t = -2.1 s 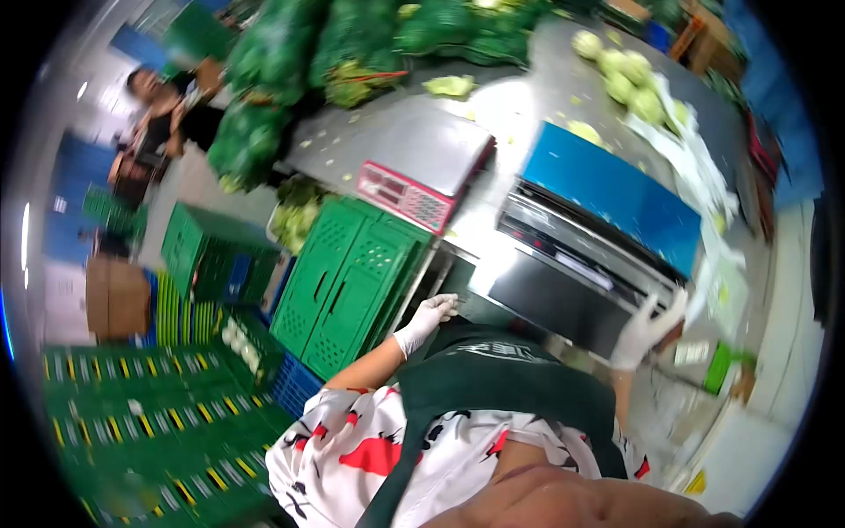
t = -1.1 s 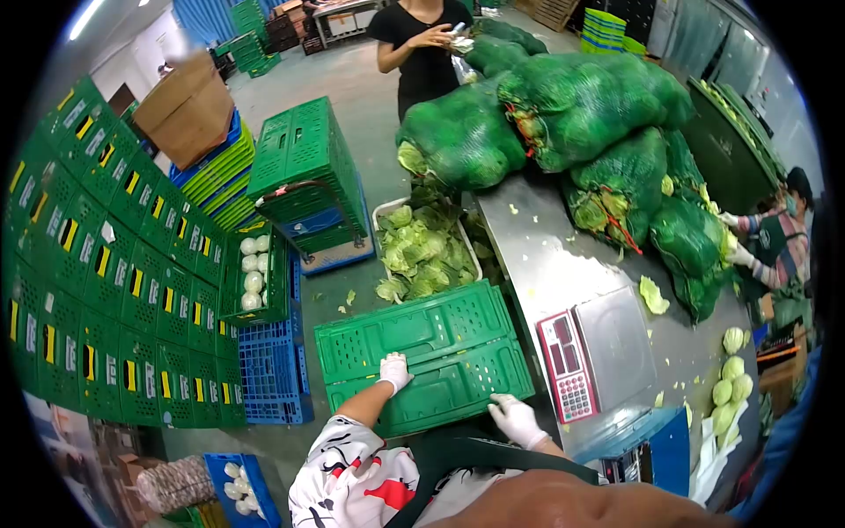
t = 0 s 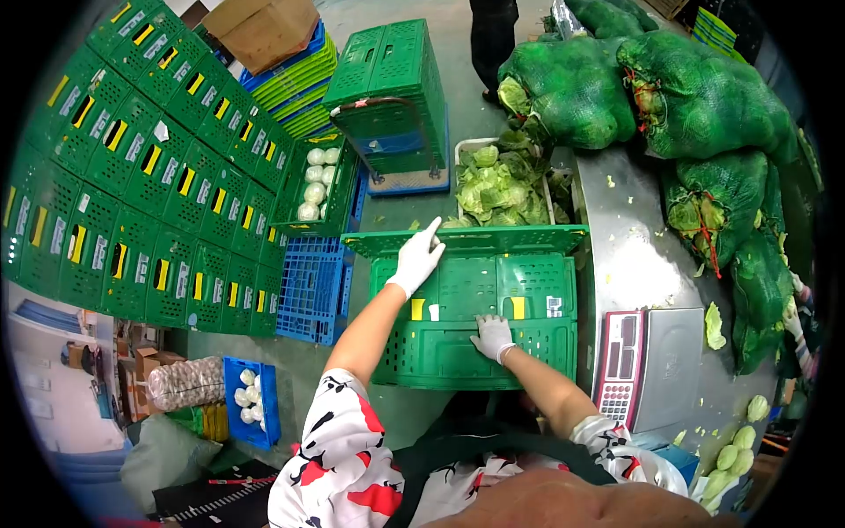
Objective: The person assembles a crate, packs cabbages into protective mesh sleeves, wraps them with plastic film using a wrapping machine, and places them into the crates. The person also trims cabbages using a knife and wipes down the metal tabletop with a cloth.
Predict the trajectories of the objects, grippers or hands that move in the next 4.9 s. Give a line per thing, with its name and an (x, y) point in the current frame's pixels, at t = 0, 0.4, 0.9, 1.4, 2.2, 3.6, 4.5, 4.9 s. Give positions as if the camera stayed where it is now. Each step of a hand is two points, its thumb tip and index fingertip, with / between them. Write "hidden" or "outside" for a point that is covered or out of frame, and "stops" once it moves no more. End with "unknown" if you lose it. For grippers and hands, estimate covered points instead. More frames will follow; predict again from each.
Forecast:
green folding plastic crate: (473, 310) (465, 317) (466, 327) (455, 323) (586, 395) stops
large pale green cabbage: (717, 484) (717, 484) (717, 484) (717, 484) (717, 484) (714, 490) (707, 505) outside
left hand: (440, 247)/(441, 221) (433, 304)/(437, 274) (430, 371)/(437, 363) (352, 351)/(356, 344) (515, 361)/(537, 339) (715, 491)/(729, 477) (715, 505)/(714, 496) outside
right hand: (473, 337)/(479, 316) (478, 348)/(484, 345) (506, 274)/(519, 262) (496, 340)/(508, 329) (579, 426)/(596, 414) outside outside unknown

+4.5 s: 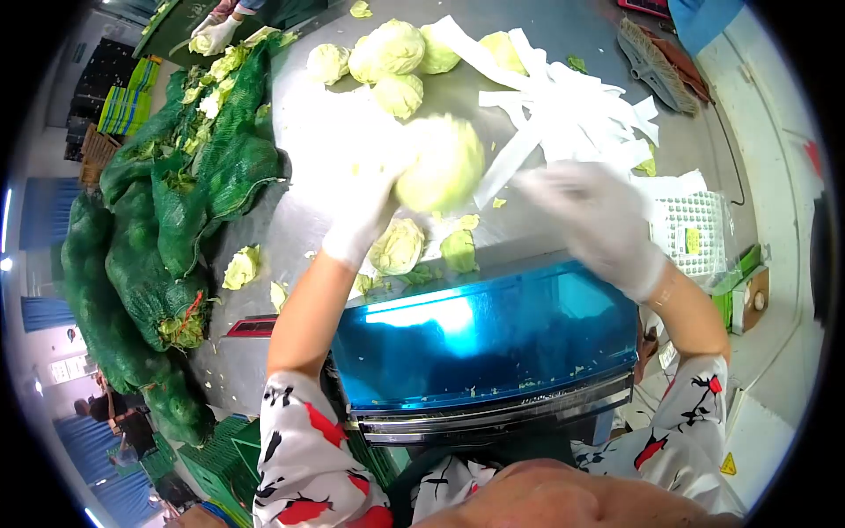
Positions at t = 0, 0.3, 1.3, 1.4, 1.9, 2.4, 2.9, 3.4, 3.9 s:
large pale green cabbage: (437, 164) (482, 387) (463, 501) (463, 501) (463, 501) (501, 367) (460, 421) (488, 399) (477, 397)
white foam mesh sleeve: (581, 185) (664, 231) (528, 523) outside (460, 504) (499, 348) (465, 409) (490, 380) (477, 390)
left hand: (417, 161)/(422, 141) (473, 410)/(472, 320) outside outside (405, 521)/(437, 508) (441, 347)/(456, 329) (414, 381)/(462, 377) (293, 322)/(308, 307) (388, 425)/(353, 395)
right hand: (572, 205)/(536, 183) (733, 183)/(718, 151) (477, 493)/(470, 473) (477, 512)/(461, 497) (507, 496)/(513, 491) (555, 331)/(545, 333) (543, 374)/(531, 354) (495, 422)/(521, 357) (547, 421)/(583, 389)

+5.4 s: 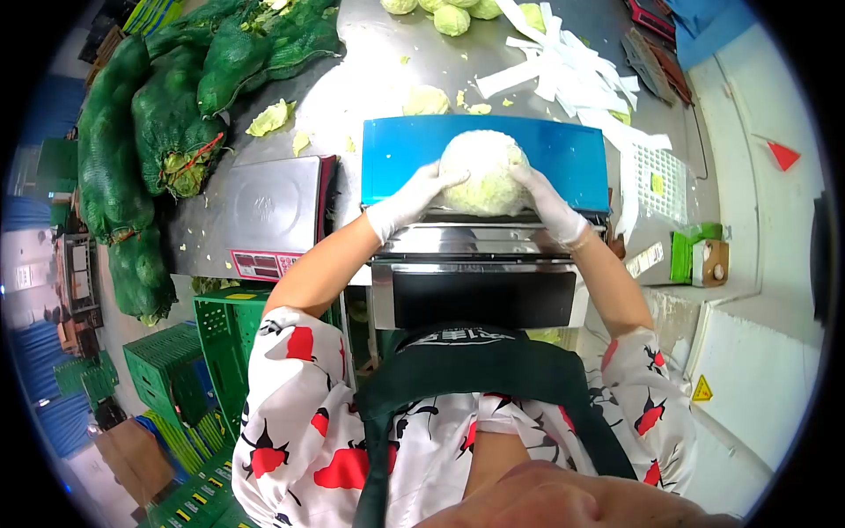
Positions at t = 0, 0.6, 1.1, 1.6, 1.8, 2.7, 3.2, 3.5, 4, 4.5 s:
large pale green cabbage: (482, 173) (470, 317) (468, 327) (462, 357) (433, 363) (276, 348) hidden hidden hidden (261, 325)
small pale cabbage: (425, 102) (425, 102) (425, 102) (425, 102) (425, 102) (425, 102) (425, 102) (431, 98) (341, 97) (458, 168)
small green cabbage: (452, 20) (452, 20) (452, 20) (452, 20) (452, 20) (452, 20) (452, 20) (448, 18) (461, 43) (517, 172)
round pale green cabbage: outside outside outside outside outside outside outside outside (449, 15) (415, 35)
white foam mesh sleeve: (482, 170) (470, 318) (468, 327) (461, 357) (433, 363) (276, 348) hidden hidden hidden (261, 325)
clear plastic film piece: (482, 191) (477, 314) (464, 329) (461, 355) (432, 364) (276, 348) hidden hidden hidden (261, 325)
left hand: (468, 180)/(470, 167) (440, 315)/(457, 320) (400, 324)/(411, 317) (436, 314)/(444, 301) (441, 283)/(453, 257) (252, 343)/(271, 346) (355, 113)/(343, 93) (433, 113)/(426, 76) (323, 85)/(340, 88) (463, 194)/(433, 139)
right hand: (511, 176)/(498, 162) (505, 318)/(486, 314) (539, 331)/(534, 339) (450, 331)/(435, 319) (443, 301)/(439, 291) (537, 88)/(539, 88) (445, 23)/(476, 21) (433, 14)/(472, 16) (466, 24)/(451, 35) (509, 183)/(537, 151)

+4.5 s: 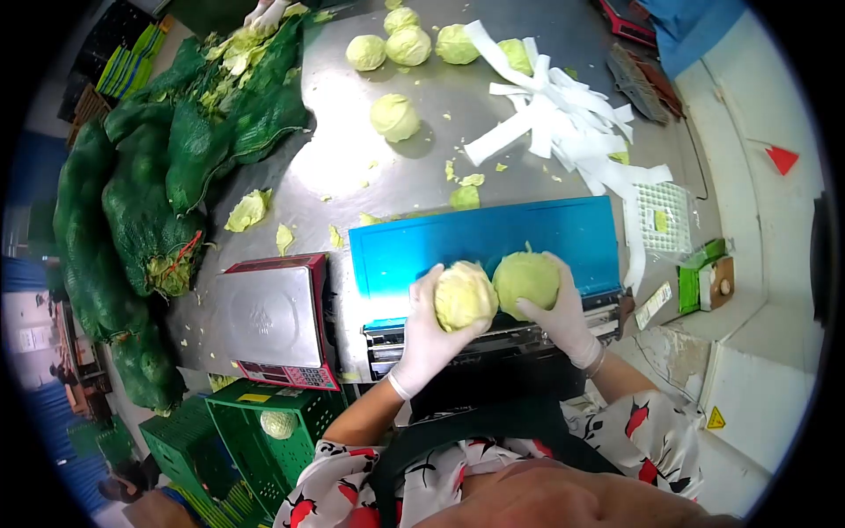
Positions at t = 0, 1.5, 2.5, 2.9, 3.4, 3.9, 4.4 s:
small pale cabbage: (465, 297) (476, 322) (476, 322) (478, 291) (500, 315) (490, 292) (492, 300)
small green cabbage: (527, 284) hidden (544, 296) (540, 278) (549, 282) (546, 274) (552, 285)
white foam mesh sleeve: hidden (539, 403) (507, 359) (508, 278) (527, 291) (519, 277) (524, 293)
left hand: (472, 320)/(433, 263) (478, 354)/(479, 309) (452, 347)/(445, 331) (453, 245)/(464, 251) (480, 294)/(503, 276) (490, 320)/(465, 253) (463, 335)/(425, 276)
right hand: (521, 303)/(547, 253) (508, 305)/(504, 293) (573, 332)/(576, 331) (567, 248)/(550, 239) (576, 275)/(552, 244) (567, 243)/(553, 231) (597, 265)/(601, 248)

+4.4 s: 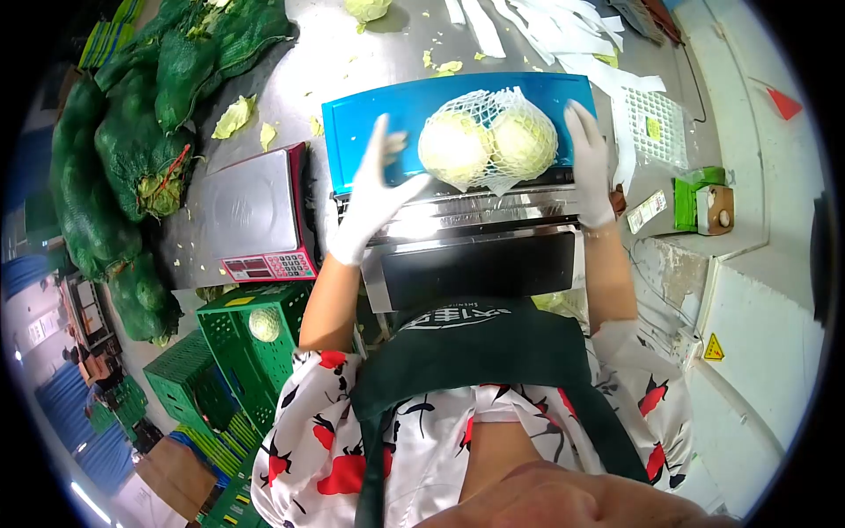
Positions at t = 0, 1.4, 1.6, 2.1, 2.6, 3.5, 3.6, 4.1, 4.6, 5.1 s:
small pale cabbage: (454, 145) (449, 118) (444, 140) (447, 285) (447, 282) (396, 371) (385, 373) (270, 365) (282, 325) (294, 313)
small green cabbage: (523, 141) (515, 117) (514, 138) (506, 282) (507, 279) (461, 358) (434, 356) (247, 353) (259, 318) (270, 310)
white foam mesh sleeve: (488, 139) (483, 120) (480, 140) (476, 283) (476, 280) (418, 367) (399, 369) (260, 363) (269, 323) (281, 312)
clear plastic film piece: hidden (483, 135) (480, 155) (476, 283) (477, 282) (427, 360) (408, 361) (260, 363) (269, 323) (280, 312)
left hand: (426, 181)/(385, 122) (461, 149)/(426, 85) (438, 137)/(426, 118) (437, 265)/(451, 280) (405, 295)/(404, 275) (351, 337)/(390, 311) (336, 342)/(375, 329) (251, 378)/(257, 347) (262, 329)/(268, 317) (284, 303)/(283, 300)
right hand: (568, 119)/(573, 109) (519, 150)/(533, 87) (526, 148)/(522, 122) (518, 273)/(504, 281) (556, 280)/(549, 286) (456, 312)/(412, 304) (432, 350)/(393, 317) (289, 384)/(287, 358) (280, 331)/(285, 329) (313, 310)/(315, 308)

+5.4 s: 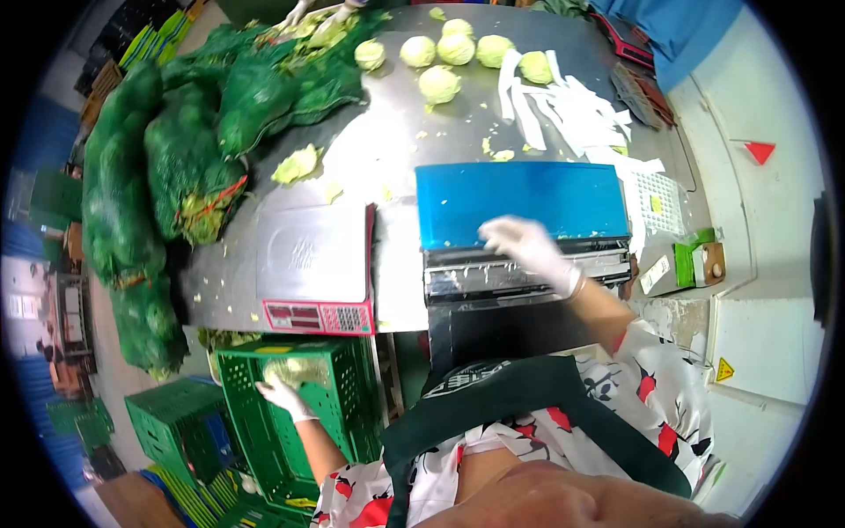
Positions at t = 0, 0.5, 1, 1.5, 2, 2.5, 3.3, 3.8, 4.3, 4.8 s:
round pale green cabbage: (438, 84) (438, 84) (433, 85) (334, 182) (296, 256) (277, 306) (277, 306) (335, 240) (331, 296) (411, 282)
white foam mesh sleeve: hidden hidden (569, 113) (549, 106) (577, 56) (495, 306) (428, 292) (344, 233) (355, 287) (413, 273)
left hand: (274, 365)/(259, 365) (428, 102)/(390, 95) (447, 87)/(413, 79) (355, 204)/(297, 185) (315, 260)/(272, 262) (434, 281)/(408, 247) (396, 313)/(419, 303) (308, 245)/(318, 252) (327, 272)/(351, 252) (364, 245)/(381, 236)
right hand: (491, 235)/(485, 230) (533, 140)/(541, 142) (559, 129)/(566, 133) (567, 127)/(570, 125) (648, 64)/(640, 48) (413, 267)/(403, 256) (451, 236)/(438, 245) (354, 200)/(365, 204) (351, 241)/(348, 244) (441, 249)/(417, 239)

